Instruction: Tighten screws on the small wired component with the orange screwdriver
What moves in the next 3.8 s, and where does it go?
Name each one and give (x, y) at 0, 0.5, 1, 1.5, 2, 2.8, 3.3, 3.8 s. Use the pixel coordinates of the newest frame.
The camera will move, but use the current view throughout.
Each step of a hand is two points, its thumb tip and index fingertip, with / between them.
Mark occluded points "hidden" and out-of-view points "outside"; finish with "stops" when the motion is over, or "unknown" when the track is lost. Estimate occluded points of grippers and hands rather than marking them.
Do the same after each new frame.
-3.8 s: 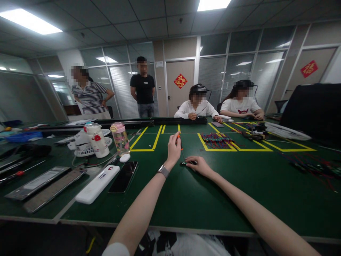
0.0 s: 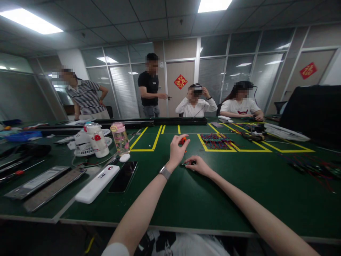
left hand: (188, 141)/(188, 135) (183, 138)/(186, 133) (181, 138)/(184, 131) (184, 139)/(185, 134) stops

